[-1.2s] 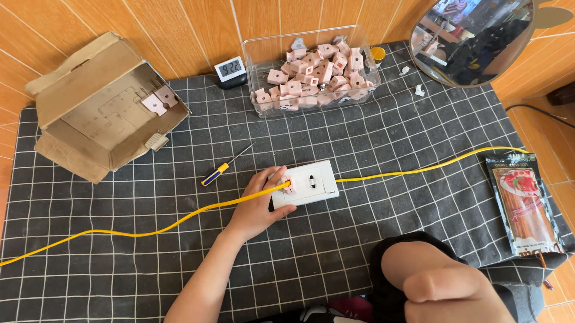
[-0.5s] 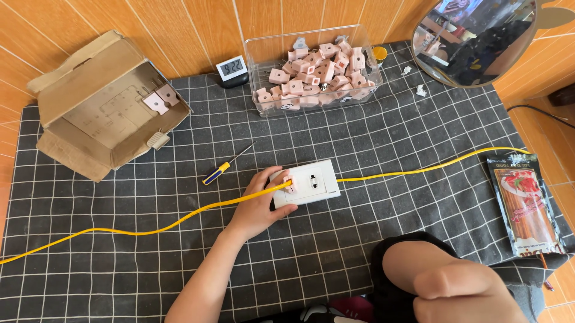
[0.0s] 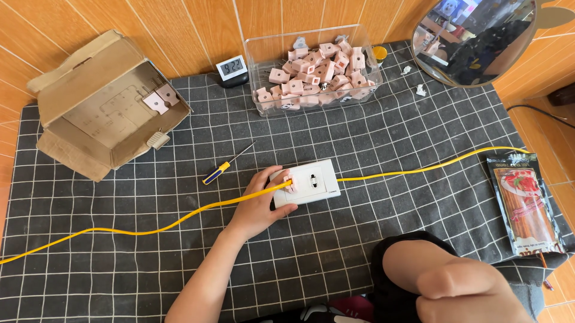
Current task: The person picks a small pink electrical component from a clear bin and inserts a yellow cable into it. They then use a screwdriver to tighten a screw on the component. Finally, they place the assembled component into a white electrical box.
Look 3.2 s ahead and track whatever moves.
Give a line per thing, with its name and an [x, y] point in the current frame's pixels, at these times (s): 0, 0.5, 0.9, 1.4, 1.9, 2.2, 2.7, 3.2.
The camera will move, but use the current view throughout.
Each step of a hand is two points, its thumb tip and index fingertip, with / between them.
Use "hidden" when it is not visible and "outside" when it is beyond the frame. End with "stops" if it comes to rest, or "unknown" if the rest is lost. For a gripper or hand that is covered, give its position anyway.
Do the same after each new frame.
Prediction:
orange-red snack stick: hidden hidden [410, 319] [426, 319] [424, 318] [425, 317] [427, 320] [428, 321]
right hand: [434, 287]/outside [449, 290]/[462, 322] [426, 286]/outside [446, 297]/outside [438, 306]/outside [427, 303]/outside [443, 302]/[487, 322] [447, 318]/outside

